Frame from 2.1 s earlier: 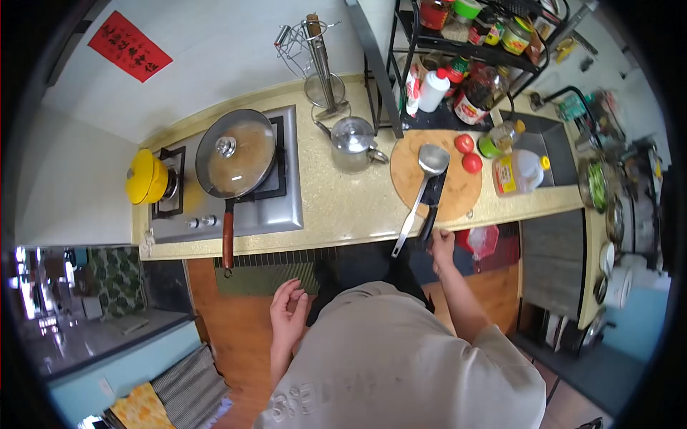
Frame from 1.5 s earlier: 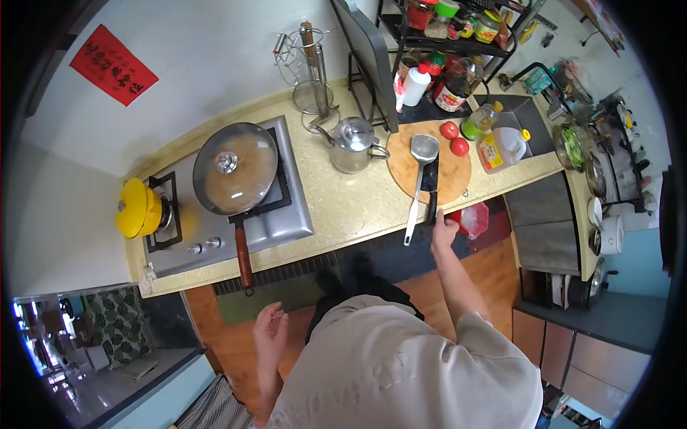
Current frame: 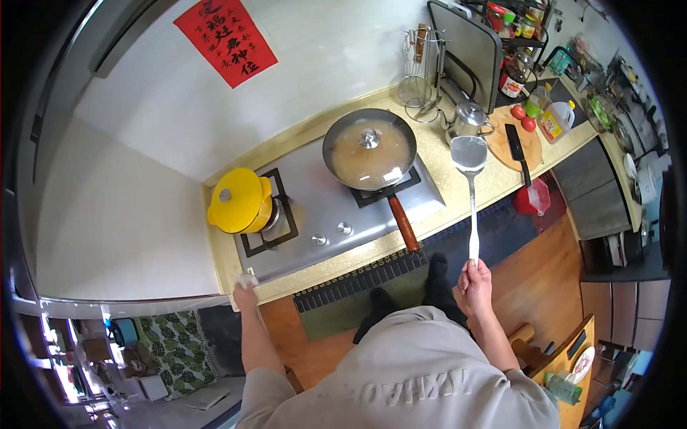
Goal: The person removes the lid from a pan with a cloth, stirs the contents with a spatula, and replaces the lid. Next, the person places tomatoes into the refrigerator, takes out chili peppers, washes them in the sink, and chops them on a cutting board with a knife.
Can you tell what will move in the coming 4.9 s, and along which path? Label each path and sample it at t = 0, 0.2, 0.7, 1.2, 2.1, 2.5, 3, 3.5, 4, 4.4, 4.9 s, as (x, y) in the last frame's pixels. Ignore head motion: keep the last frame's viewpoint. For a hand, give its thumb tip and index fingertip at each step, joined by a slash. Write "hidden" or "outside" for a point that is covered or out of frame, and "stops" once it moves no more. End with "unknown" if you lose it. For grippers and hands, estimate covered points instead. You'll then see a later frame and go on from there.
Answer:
steel spatula: (472, 193) (468, 192) (492, 152) (530, 135) (522, 136) (523, 137) (527, 138) (495, 122) (404, 130) (400, 149) (435, 130)
white cloth: (246, 284) (246, 289) (292, 234) (362, 124) (376, 132) (393, 118) (373, 139) (338, 149) (326, 210) (335, 210) (332, 222)
glass pan lid: (369, 147) (369, 147) (369, 147) (369, 147) (370, 145) (374, 143) (366, 146) (340, 138) (313, 196) (321, 195) (315, 210)
left hand: (245, 285)/(233, 282) (248, 293)/(244, 295) (282, 234)/(278, 228) (354, 127)/(348, 116) (376, 125)/(365, 129) (389, 133)/(391, 114) (377, 140)/(363, 130) (334, 131)/(324, 135) (311, 201)/(319, 187) (322, 203)/(327, 188) (324, 214)/(320, 197)
right hand: (473, 259)/(466, 269) (467, 259)/(461, 270) (478, 226)/(476, 238) (504, 220)/(504, 232) (497, 218)/(495, 230) (498, 220)/(495, 231) (498, 222)/(496, 233) (492, 190)/(487, 188) (427, 152)/(422, 146) (429, 159)/(423, 153) (471, 132)/(469, 134)

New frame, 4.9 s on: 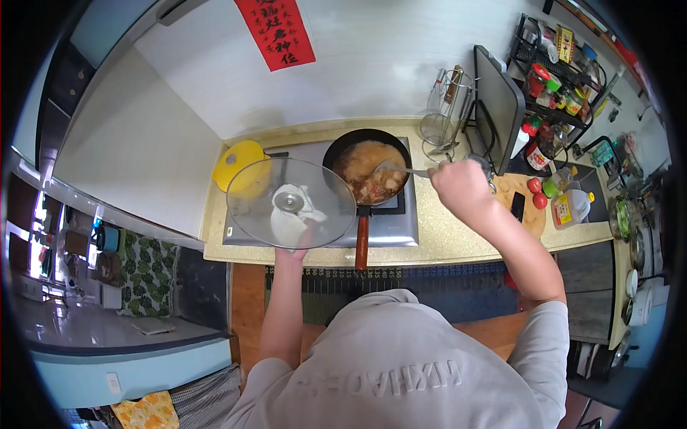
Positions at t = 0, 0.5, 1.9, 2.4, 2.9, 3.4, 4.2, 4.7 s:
steel spatula: (404, 171) (408, 190) (390, 187) (381, 162) (384, 174) (417, 181) (386, 181) (409, 186)
white cloth: (292, 217) (285, 215) (283, 216) (283, 213) (285, 212) (285, 208) (281, 206) (281, 197)
glass pan lid: (291, 203) (283, 203) (278, 204) (279, 202) (281, 201) (281, 198) (277, 197) (280, 186)
left hand: (288, 208)/(292, 193) (302, 219)/(292, 196) (294, 213)/(289, 193) (298, 216)/(291, 197) (298, 215)/(291, 196) (301, 210)/(291, 189) (293, 211)/(285, 190) (290, 196)/(290, 180)
right hand: (447, 184)/(446, 186) (439, 213)/(440, 213) (422, 206)/(423, 208) (409, 187)/(409, 183) (414, 195)/(413, 191) (449, 194)/(450, 196) (407, 210)/(408, 213) (442, 228)/(438, 217)

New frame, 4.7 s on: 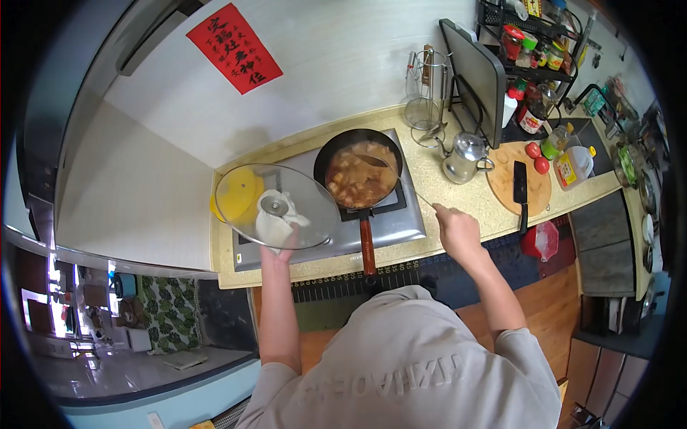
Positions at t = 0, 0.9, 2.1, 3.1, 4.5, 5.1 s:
steel spatula: (401, 182) (425, 193) (481, 229) (498, 189) (492, 192) (492, 192)
white cloth: (277, 219) (325, 165) (353, 166) (236, 287) (232, 280) (232, 280)
glass pan lid: (276, 206) (341, 155) (360, 168) stops
left hand: (285, 216)/(282, 200) (322, 145)/(323, 146) (362, 162)/(352, 152) (232, 287)/(225, 285) (305, 248)/(299, 235) (375, 292)/(370, 302)
right hand: (443, 218)/(437, 208) (459, 245)/(455, 237) (487, 287)/(483, 282) (481, 215)/(478, 223) (454, 331)/(456, 333) (474, 337)/(475, 337)

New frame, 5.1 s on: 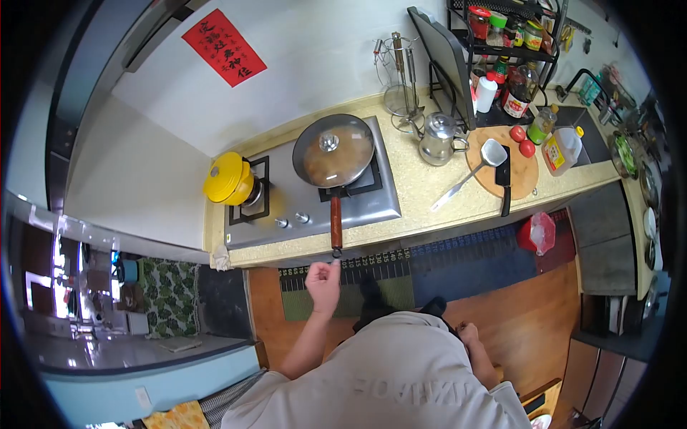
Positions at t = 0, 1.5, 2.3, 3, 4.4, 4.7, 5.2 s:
left hand: (336, 261)/(331, 271) (404, 269)/(395, 277) (396, 273)/(388, 280) (393, 276)/(384, 284) (338, 242)/(328, 237) (341, 234)/(344, 233) (343, 233)/(346, 233)
right hand: (457, 327)/(459, 328) (474, 319)/(475, 321) (471, 316)/(472, 318) (469, 318)/(469, 319) (463, 294)/(465, 296) (443, 266)/(443, 269) (448, 278)/(450, 282)

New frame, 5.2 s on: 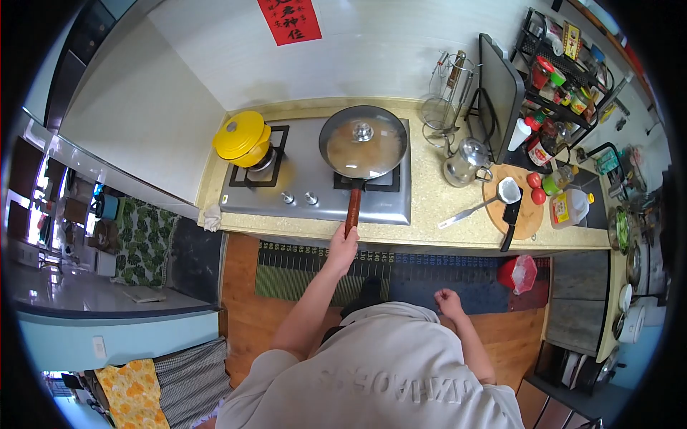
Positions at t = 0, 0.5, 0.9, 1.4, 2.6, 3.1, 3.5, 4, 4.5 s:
black cleaver: (512, 214) (512, 214) (512, 214) (512, 214) (512, 214) (512, 214) (514, 212) (514, 213) (527, 232)
left hand: (356, 227)/(359, 228) (353, 228)/(357, 228) (353, 227)/(356, 227) (330, 227)/(339, 229) (312, 204)/(308, 195) (321, 178)/(312, 165) (461, 243)/(462, 229) (485, 229)/(483, 214) (472, 214)/(470, 207)
right hand: (436, 295)/(436, 299) (446, 329)/(449, 330) (444, 322)/(446, 324) (447, 330)/(447, 331) (443, 331)/(443, 332) (484, 284)/(483, 286) (510, 241)/(519, 236) (522, 241)/(525, 230) (538, 255)/(540, 248)

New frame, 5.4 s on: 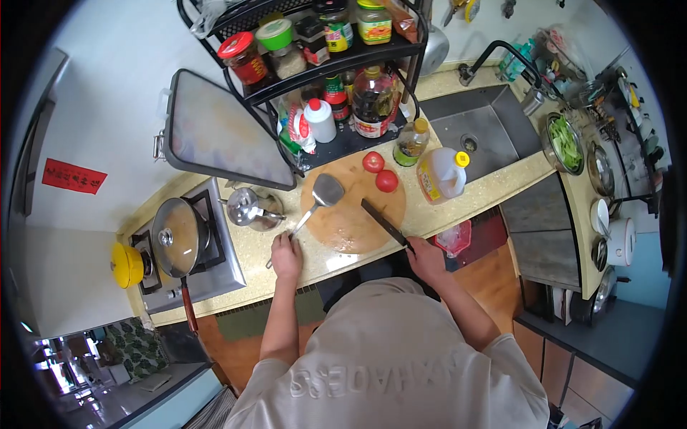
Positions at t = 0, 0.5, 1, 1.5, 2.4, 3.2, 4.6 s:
black cleaver: (383, 222) (383, 222) (370, 214) (376, 212) (376, 212) (376, 212) hidden
red tomato: (372, 162) (372, 162) (372, 162) (372, 162) (394, 247) (495, 337) (555, 385)
red tomato: (386, 181) (386, 181) (386, 181) (386, 177) (392, 277) (483, 358) hidden
left hand: (296, 241)/(289, 234) (351, 240)/(346, 227) (348, 242)/(344, 227) (337, 263)/(333, 248) (348, 260)/(351, 249) (503, 339)/(503, 331) (562, 389)/(551, 389)
right hand: (410, 251)/(411, 239) (415, 247)/(417, 239) (398, 237)/(404, 227) (371, 177)/(383, 148) (385, 255)/(396, 231) (513, 368)/(512, 358) (564, 396)/(566, 404)

